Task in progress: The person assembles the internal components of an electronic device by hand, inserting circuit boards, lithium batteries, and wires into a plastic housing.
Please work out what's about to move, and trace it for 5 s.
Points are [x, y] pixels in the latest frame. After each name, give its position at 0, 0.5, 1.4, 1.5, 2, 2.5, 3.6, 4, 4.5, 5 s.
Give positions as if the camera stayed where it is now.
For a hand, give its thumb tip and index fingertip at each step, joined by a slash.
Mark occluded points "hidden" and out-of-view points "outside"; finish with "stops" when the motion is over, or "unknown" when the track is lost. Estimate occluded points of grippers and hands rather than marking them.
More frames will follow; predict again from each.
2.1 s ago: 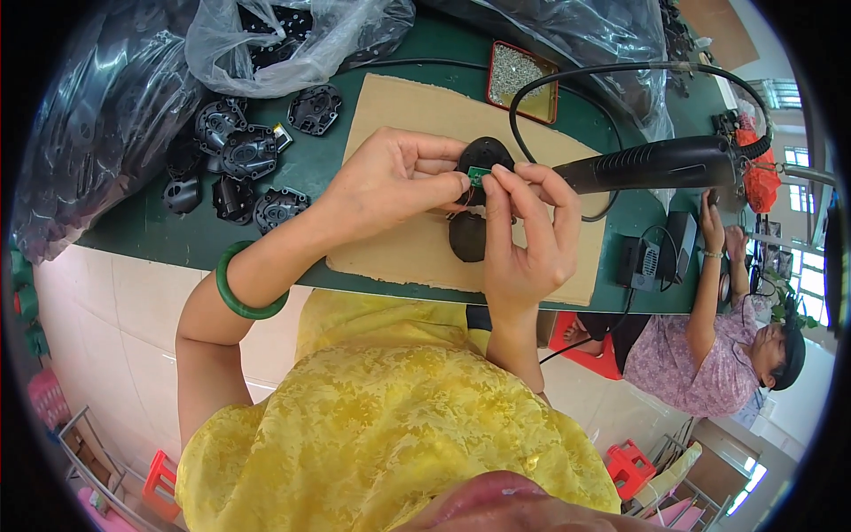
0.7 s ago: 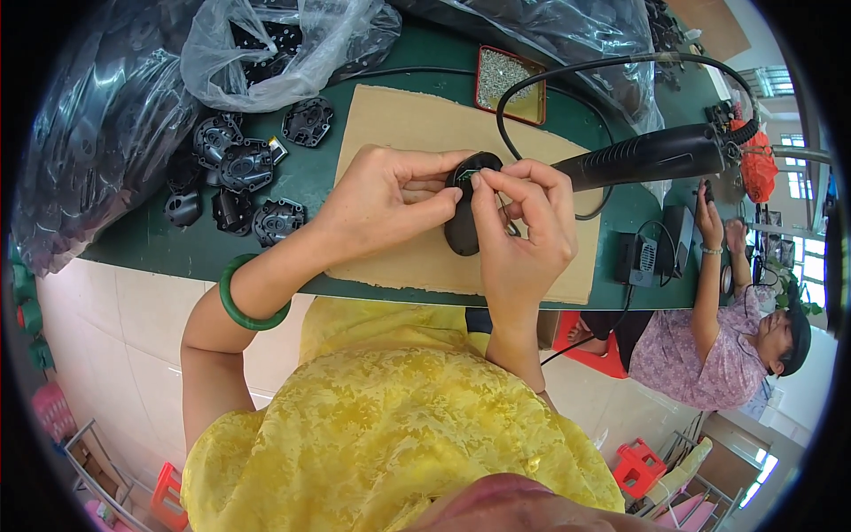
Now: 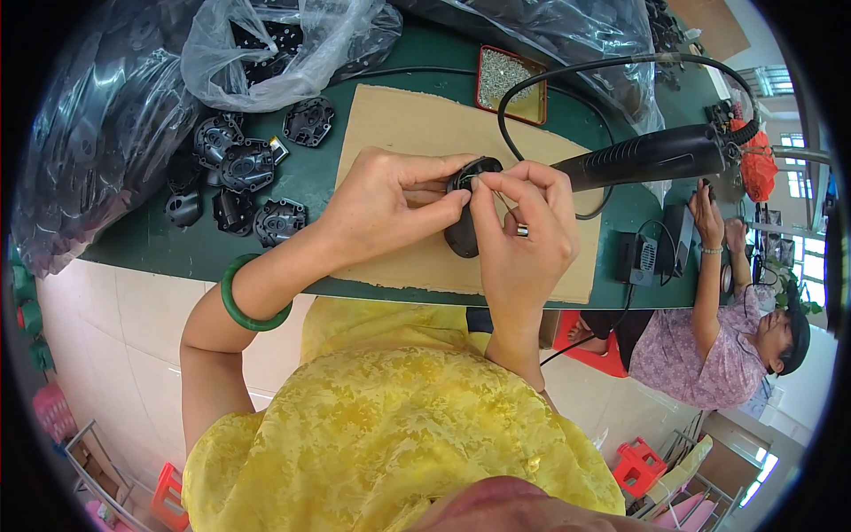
left hand: [457, 199]/[476, 162] [454, 187]/[472, 161] [453, 182]/[468, 161] [453, 183]/[468, 163] [445, 172]/[460, 165] [453, 178]/[463, 173] [449, 191]/[458, 186] [449, 195]/[456, 189] [451, 191]/[459, 179] [452, 182]/[459, 164]
right hand: [483, 188]/[492, 179] [479, 186]/[498, 166] [476, 187]/[479, 170] [475, 186]/[477, 171] [484, 187]/[503, 167] [486, 171]/[492, 159] [480, 174]/[485, 158] [481, 180]/[486, 160] [480, 192]/[483, 180] [479, 185]/[485, 176]

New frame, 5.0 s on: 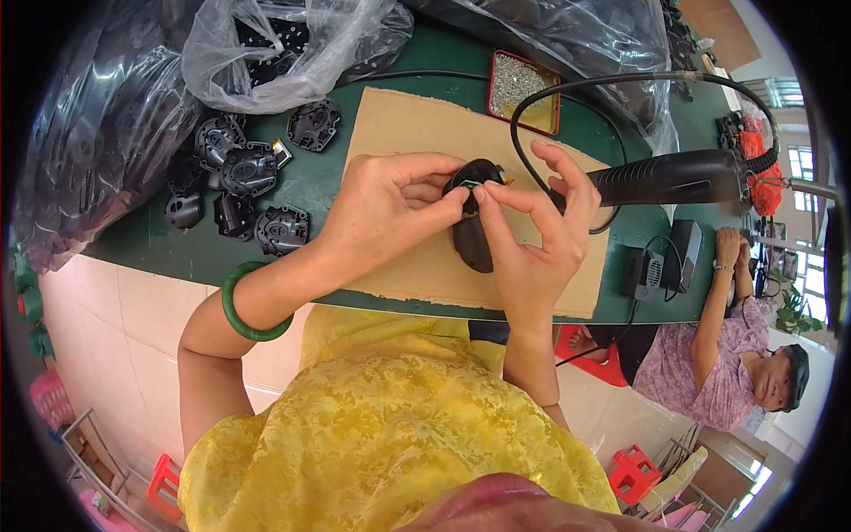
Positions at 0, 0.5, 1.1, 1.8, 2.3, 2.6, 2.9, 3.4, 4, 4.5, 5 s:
black plastic housing with wired circuit board and battery: [472, 198] [469, 194] [470, 188] [470, 183] [468, 178] [466, 181] [459, 171] [461, 184] [462, 178] [461, 179] [473, 207]
left hand: [460, 194]/[467, 174] [457, 191]/[464, 167] [459, 182]/[464, 161] [453, 188]/[462, 152] [454, 178]/[462, 147] [449, 180]/[458, 147] [444, 155]/[452, 149] [450, 168]/[455, 171] [451, 165]/[455, 167] [453, 169]/[460, 165] [426, 129]/[452, 186]
right hand: [488, 198]/[494, 189] [482, 189]/[489, 182] [474, 180]/[491, 163] [496, 181]/[500, 172] [486, 177]/[494, 170] [484, 175]/[496, 163] [477, 195]/[502, 152] [483, 126]/[483, 113] [481, 164]/[477, 135] [480, 163]/[477, 135] [485, 195]/[477, 172]

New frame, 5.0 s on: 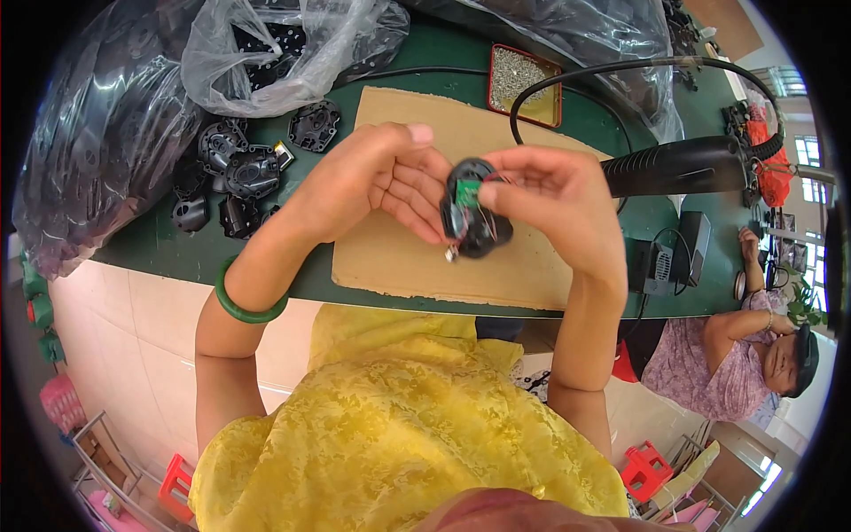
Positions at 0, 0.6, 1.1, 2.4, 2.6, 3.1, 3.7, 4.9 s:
black plastic housing with wired circuit board and battery: [472, 205] [460, 202] [462, 196] stops
black corded electric screwdriver: [668, 168] [668, 168] [668, 168] [668, 168] [656, 170] [692, 178] [669, 100] [632, 85]
left hand: [421, 128]/[452, 184] [435, 193]/[446, 176] [442, 192]/[430, 194] [438, 188]/[439, 178] [439, 186]/[440, 177] [436, 190]/[438, 179] stops
right hand: [485, 192]/[476, 169] [470, 185]/[476, 164] [492, 187]/[489, 162] [660, 210]/[726, 205] [637, 143]/[665, 117] [770, 230]/[709, 142] [779, 119]/[710, 74] [712, 107]/[634, 60]

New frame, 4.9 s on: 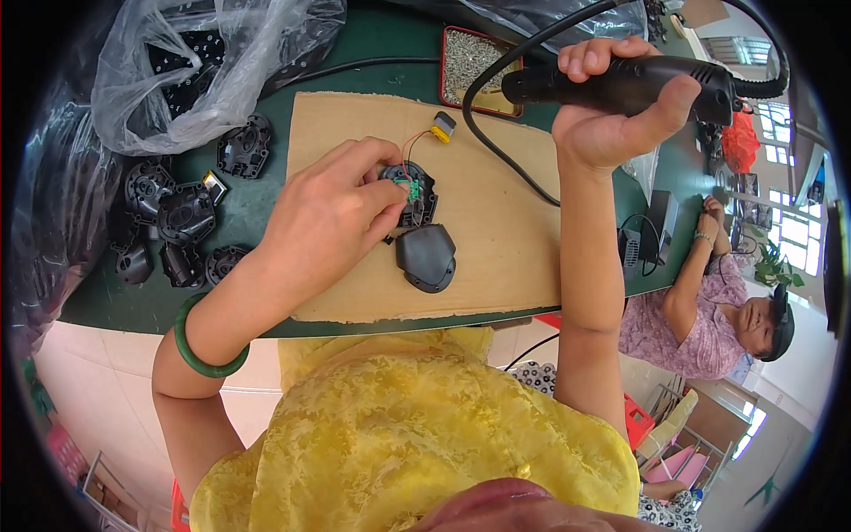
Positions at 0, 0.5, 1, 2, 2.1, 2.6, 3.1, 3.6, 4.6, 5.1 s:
black corded electric screwdriver: [620, 85] [636, 101] [676, 127] [707, 170] [710, 170] [707, 172] [701, 167] [704, 174] [705, 179] [706, 180]
left hand: [391, 207]/[393, 195] [392, 205]/[393, 195] [390, 189]/[373, 168] [496, 91]/[497, 95] [496, 80]/[497, 85] [506, 90]/[508, 98] [508, 91]/[515, 101] [510, 94]/[520, 81] [528, 109]/[534, 111] [531, 114]/[536, 88]
right hand: [705, 113]/[618, 51] [722, 127]/[642, 63] [726, 143]/[676, 93] [756, 203]/[713, 140] [760, 203]/[715, 136] [758, 211]/[715, 131] [754, 215]/[719, 135] [764, 231]/[729, 147] [766, 245]/[744, 173] [766, 248]/[744, 174]

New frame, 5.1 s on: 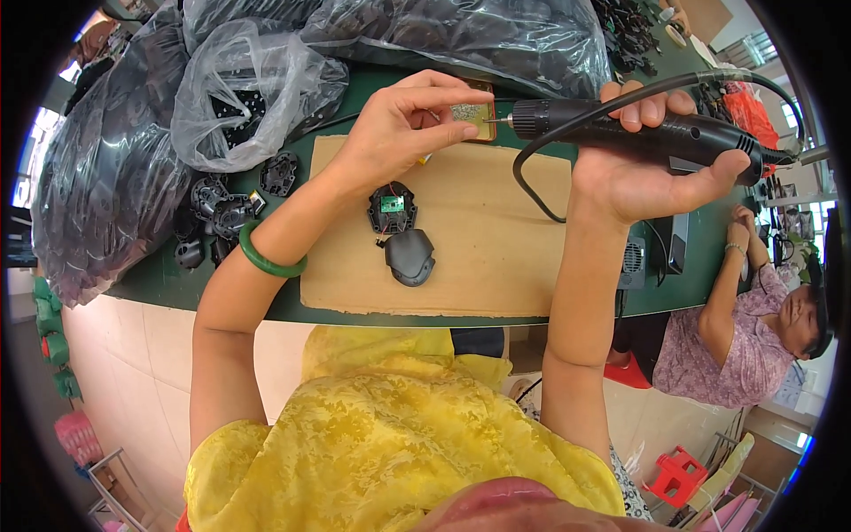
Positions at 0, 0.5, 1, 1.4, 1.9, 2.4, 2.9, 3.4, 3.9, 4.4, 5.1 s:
black corded electric screwdriver: [640, 130] [633, 130] [613, 131] [530, 145] [485, 156] [481, 158] [479, 163] [471, 167] [513, 133] [565, 93] [543, 86]
left hand: [477, 127]/[481, 107] [471, 133]/[479, 126] [417, 154]/[429, 128] [379, 224]/[389, 205] [384, 228]/[389, 208] [384, 228]/[388, 208] [386, 229]/[389, 208] [389, 230]/[390, 207] [388, 222]/[391, 208] [383, 225]/[392, 196] [382, 226]/[393, 201]
right hand: [748, 185]/[679, 107] [745, 182]/[670, 105] [734, 173]/[649, 98] [674, 155]/[545, 98] [628, 169]/[493, 119] [626, 178]/[487, 124] [627, 190]/[472, 127] [614, 213]/[458, 138] [640, 120]/[522, 92] [639, 70]/[567, 62] [610, 61]/[542, 59]

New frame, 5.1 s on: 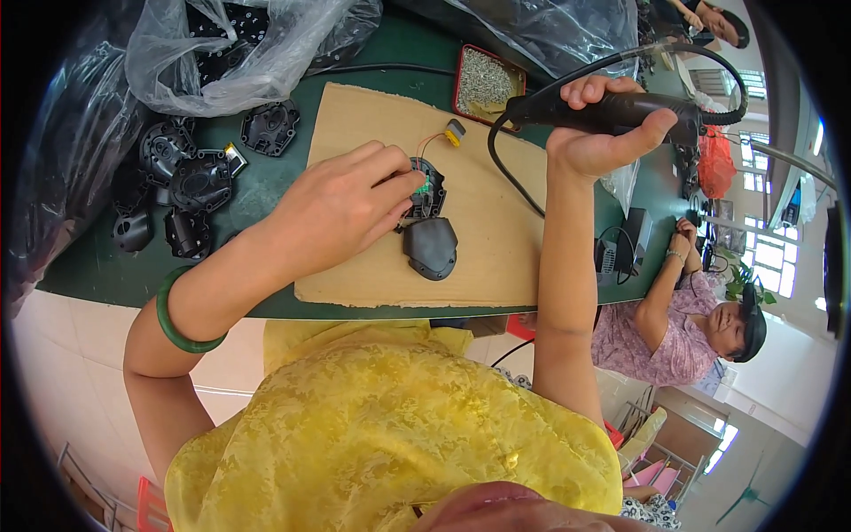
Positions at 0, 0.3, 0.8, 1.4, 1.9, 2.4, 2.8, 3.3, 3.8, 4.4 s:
black corded electric screwdriver: [606, 112] [628, 131] [602, 149] [614, 166] [613, 167] [597, 176] [560, 185] [545, 182] [539, 182] [530, 162]
left hand: [395, 206]/[415, 180] [399, 200]/[417, 173] [410, 166]/[420, 148] [412, 162]/[430, 152] [412, 168]/[427, 160] [381, 165]/[400, 103] [389, 217]/[410, 162] [388, 215]/[405, 165] stops
right hand: [678, 127]/[613, 86] [716, 171]/[650, 107] [738, 221]/[659, 139] [740, 246]/[674, 153] [737, 248]/[672, 157] [710, 244]/[655, 159] [684, 254]/[588, 157] [677, 258]/[575, 154] [678, 266]/[559, 152] [688, 233]/[545, 130]

